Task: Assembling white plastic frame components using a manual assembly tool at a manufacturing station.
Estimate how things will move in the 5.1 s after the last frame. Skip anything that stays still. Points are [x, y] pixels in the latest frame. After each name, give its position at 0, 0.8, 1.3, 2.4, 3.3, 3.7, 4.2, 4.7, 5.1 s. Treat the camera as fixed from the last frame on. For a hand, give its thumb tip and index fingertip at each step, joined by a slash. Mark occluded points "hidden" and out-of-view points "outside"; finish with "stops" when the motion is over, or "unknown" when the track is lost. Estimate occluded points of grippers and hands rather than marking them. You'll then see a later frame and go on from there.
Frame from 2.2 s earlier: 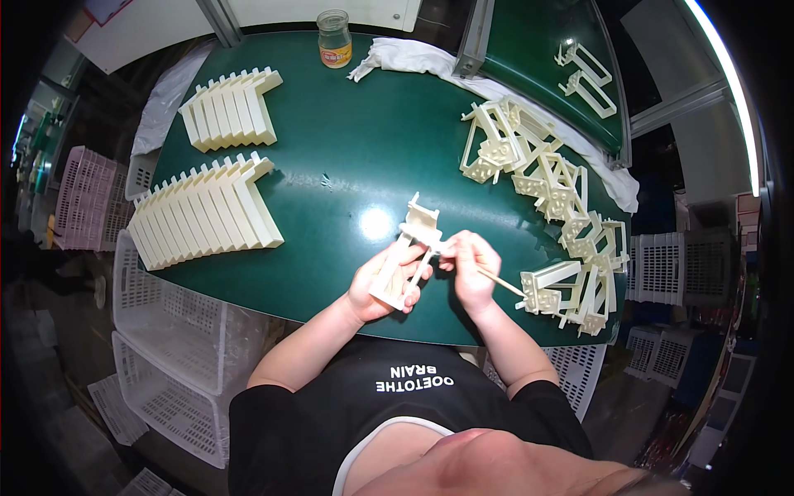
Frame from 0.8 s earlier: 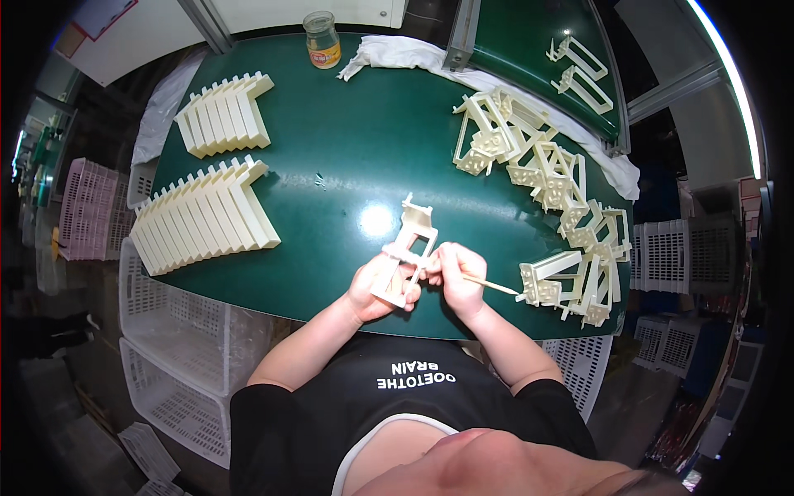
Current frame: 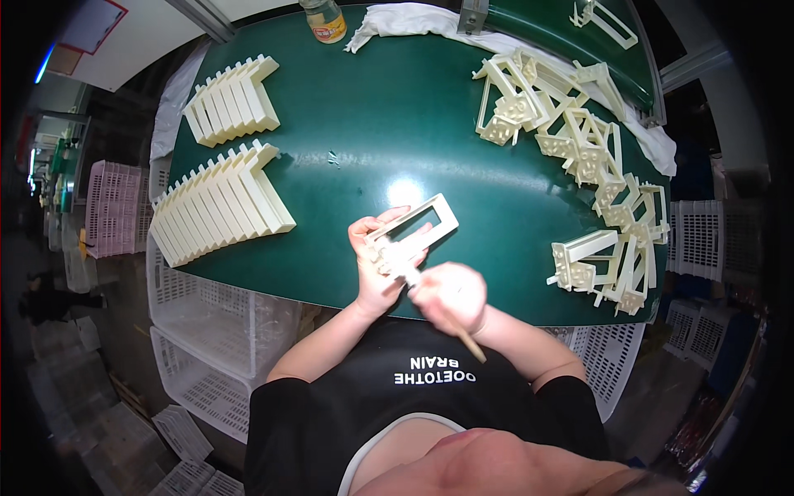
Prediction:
wooden stick with cloth-wrapped tip: [437, 305] [432, 310] [476, 313] [459, 317] [485, 281] [460, 266] [458, 267] [451, 268] [471, 252]
white plastic frame: [409, 236] [407, 242] [416, 249] [411, 250] [420, 261] [415, 270] [419, 272] [413, 268] [415, 256]
left hand: [422, 258]/[382, 224] [416, 260]/[375, 221] [416, 273]/[382, 232] [423, 271]/[383, 235] [413, 281]/[390, 250] [426, 304]/[393, 284] [430, 304]/[401, 286] [434, 295]/[395, 280] [432, 269]/[395, 249]
right hand: [417, 287]/[422, 286] [409, 297]/[423, 298] [461, 315]/[468, 308] [438, 302]/[454, 309] [473, 311]/[466, 297] [429, 299]/[435, 289] [425, 297]/[432, 291] [417, 297]/[426, 293] [436, 270]/[444, 272]

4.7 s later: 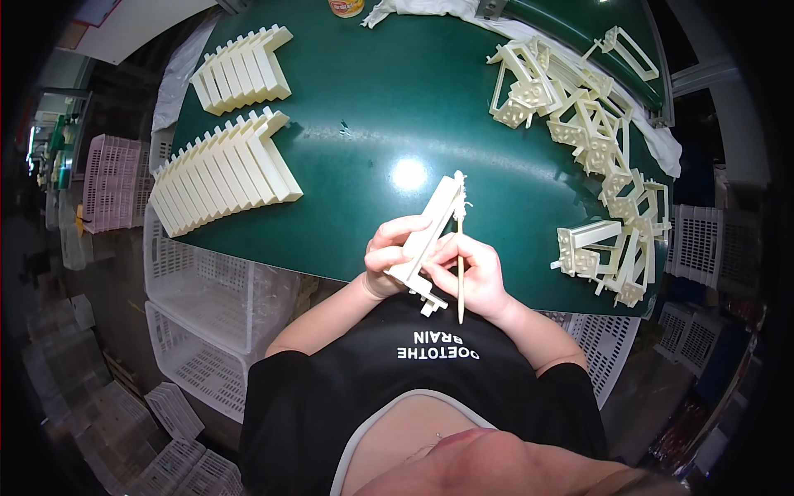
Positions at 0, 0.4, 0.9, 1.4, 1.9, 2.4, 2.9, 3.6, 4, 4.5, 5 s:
wooden stick with cloth-wrapped tip: [460, 244] [480, 230] [515, 241] [501, 243] [487, 247] [448, 192] [351, 70] [382, 81] [516, 236] [511, 257] [513, 240]
white plastic frame: [423, 242] [426, 230] [442, 224] [431, 225] [432, 225] [380, 155] [316, 52] [353, 28] [489, 170] [484, 195] [482, 190]
nested row of white plastic frames: [241, 71] [241, 71] [241, 71] [241, 71] [241, 71] [241, 71] [241, 71] [284, 35] [430, 148] [449, 175] [447, 168]
left hand: [443, 271]/[405, 251] [441, 244]/[406, 221] [429, 214]/[460, 208] [424, 217]/[451, 206] [422, 215]/[452, 205] [380, 169]/[346, 125] [206, 91]/[188, 91] [232, 61]/[233, 42] [365, 143]/[369, 116] [389, 158]/[396, 137] [389, 157]/[397, 136]
right hand: [424, 272]/[434, 267] [444, 245]/[452, 248] [531, 240]/[514, 245] [501, 223]/[490, 241] [469, 218]/[469, 247] [405, 220]/[410, 176] [326, 80]/[334, 55] [347, 88]/[352, 35] [468, 242]/[497, 202] [468, 266]/[491, 233] [465, 267]/[486, 232]

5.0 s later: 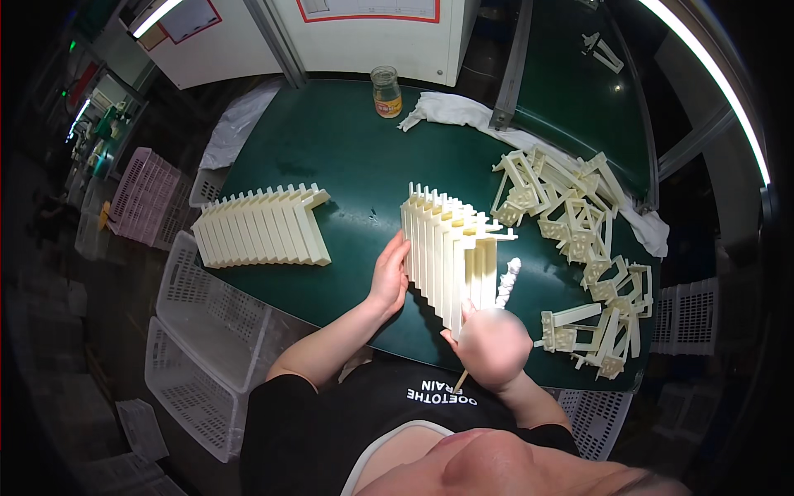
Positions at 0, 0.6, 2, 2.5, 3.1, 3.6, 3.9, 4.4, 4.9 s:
wooden stick with cloth-wrapped tip: [495, 312] [505, 327] [493, 253] [468, 317] [463, 293] [458, 356] [454, 347] [442, 369] [450, 357]
white plastic frame: [475, 275] [496, 283] [409, 171] stops
nested row of white plastic frames: [449, 255] [457, 258] [380, 163] stops
pair of white plastic frames: hidden hidden [404, 286] [439, 286] [416, 313] [411, 316] [401, 307] [398, 315] [399, 314]
left hand: [405, 243]/[414, 227] [411, 246]/[401, 219] [388, 289]/[417, 287] [430, 305]/[430, 284] [424, 329]/[412, 294] [413, 329]/[398, 323] [412, 322]/[382, 308] [401, 327]/[377, 314] [402, 327]/[379, 317]
right hand: [455, 335]/[472, 303] [477, 330]/[500, 301] [503, 250]/[487, 225] [443, 317]/[455, 295] [439, 335]/[446, 295] [460, 357]/[454, 376] [471, 340]/[472, 361] [441, 389]/[457, 381] [450, 352]/[464, 363]

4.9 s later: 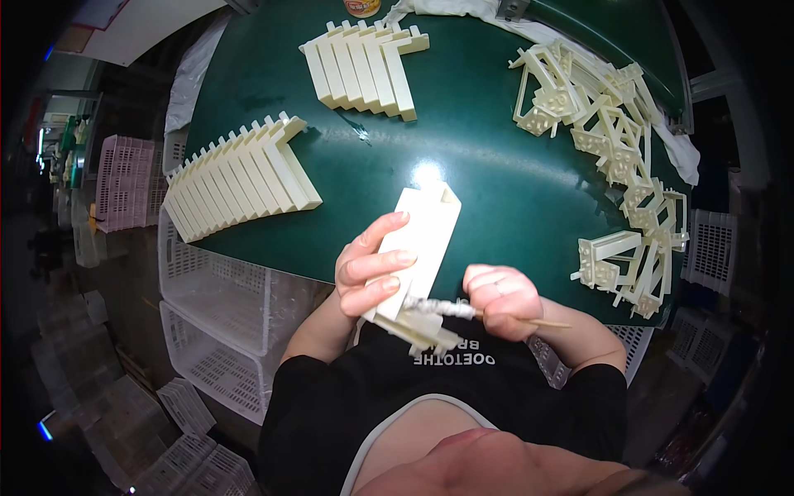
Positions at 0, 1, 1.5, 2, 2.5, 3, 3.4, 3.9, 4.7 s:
wooden stick with cloth-wrapped tip: [484, 315] [521, 256] [500, 254] [473, 265] [463, 274] [502, 270] [478, 257] [480, 287] [475, 289]
pair of white plastic frames: [416, 267] [399, 209] [417, 227] [425, 239] [442, 228] [453, 222] [451, 213] [457, 198] [447, 193]
left hand: [421, 281]/[390, 278] [376, 211]/[413, 177] [412, 203]/[465, 206] [413, 209]/[462, 206] [411, 206]/[459, 203] [402, 201]/[457, 199] [445, 226]/[449, 186] [467, 235]/[447, 199] [459, 225]/[444, 190]
right hand: [486, 314]/[500, 317] [519, 270]/[517, 276] [490, 248]/[493, 259] [454, 242]/[456, 273] [447, 304]/[453, 288] [470, 295]/[482, 283] [460, 283]/[468, 267] [457, 264]/[464, 275] [448, 283]/[467, 286]

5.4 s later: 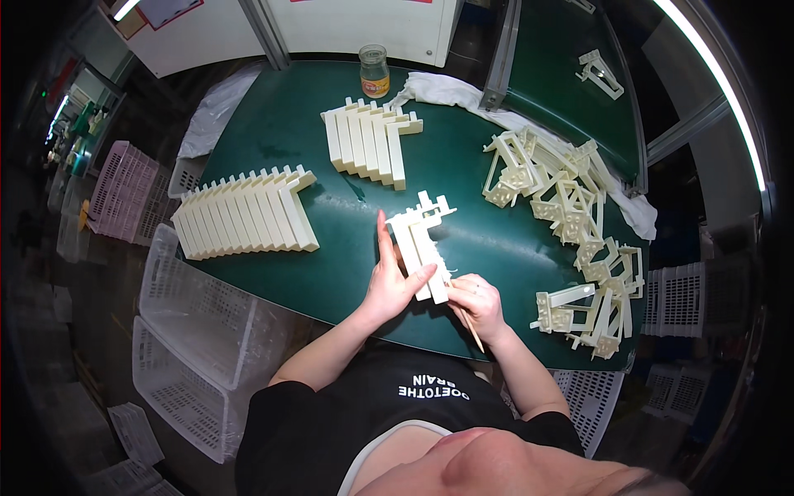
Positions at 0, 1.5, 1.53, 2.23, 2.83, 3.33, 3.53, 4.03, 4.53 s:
wooden stick with cloth-wrapped tip: [463, 312] [423, 168] [417, 162] [329, 131] [628, 102] [550, 217] [511, 256] [492, 303] [459, 316]
nested row of white plastic frames: [368, 143] [371, 132] [364, 128] [279, 114] stops
pair of white plastic frames: [422, 248] [405, 138] [399, 133] hidden hidden hidden hidden hidden hidden
white plastic frame: [600, 73] [600, 73] [600, 73] [600, 73] [602, 85] [513, 198] [478, 268] [445, 250] [446, 243]
left hand: [429, 262]/[379, 214] [325, 131]/[317, 114] [315, 127]/[307, 110] [247, 114]/[234, 93] [420, 279]/[434, 255] [445, 196]/[478, 193] [435, 216]/[480, 234] [417, 241]/[439, 236] [415, 240]/[432, 234]
right hand: [447, 300]/[446, 289] [397, 170]/[416, 155] [387, 165]/[407, 151] [320, 137]/[332, 129] [619, 103]/[623, 95] [537, 206]/[551, 217] [499, 271]/[513, 272] [488, 307]/[480, 293] [448, 303]/[454, 310]

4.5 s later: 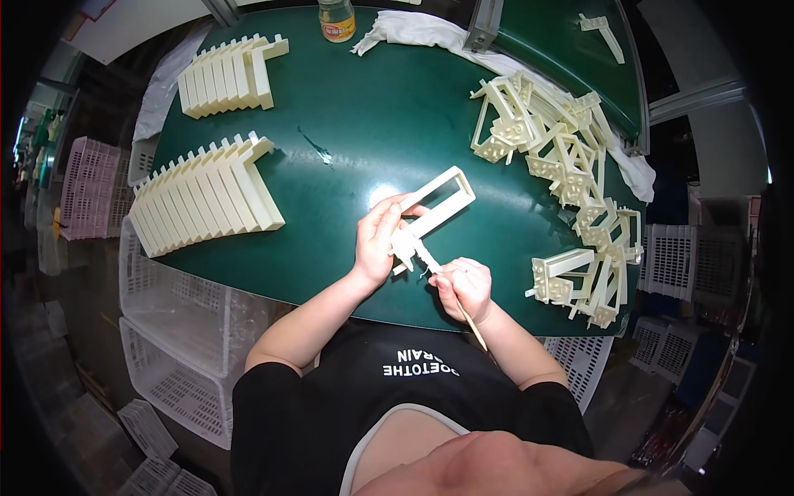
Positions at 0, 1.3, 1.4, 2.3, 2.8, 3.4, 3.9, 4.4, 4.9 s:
wooden stick with cloth-wrapped tip: [449, 290] [460, 286] [466, 281] [453, 295] [459, 285] [444, 282] [447, 269] [435, 284] [467, 273]
white plastic frame: [432, 216] [430, 221] [429, 221] [435, 225] [431, 221] [418, 206] [409, 203] [414, 210] [416, 210]
left hand: [395, 206]/[414, 197] [395, 211]/[414, 200] [397, 211]/[415, 200] [398, 210]/[420, 202] [396, 204]/[417, 197] [374, 194]/[402, 189] [366, 195]/[393, 185] [369, 199]/[397, 188] [368, 201]/[397, 187]
right hand: [436, 276]/[443, 283] [445, 265]/[451, 278] [449, 261]/[455, 275] [438, 286]/[456, 291] [437, 280]/[456, 289] [423, 268]/[440, 279] [436, 252]/[437, 269] [418, 283]/[437, 288] [453, 271]/[459, 265]

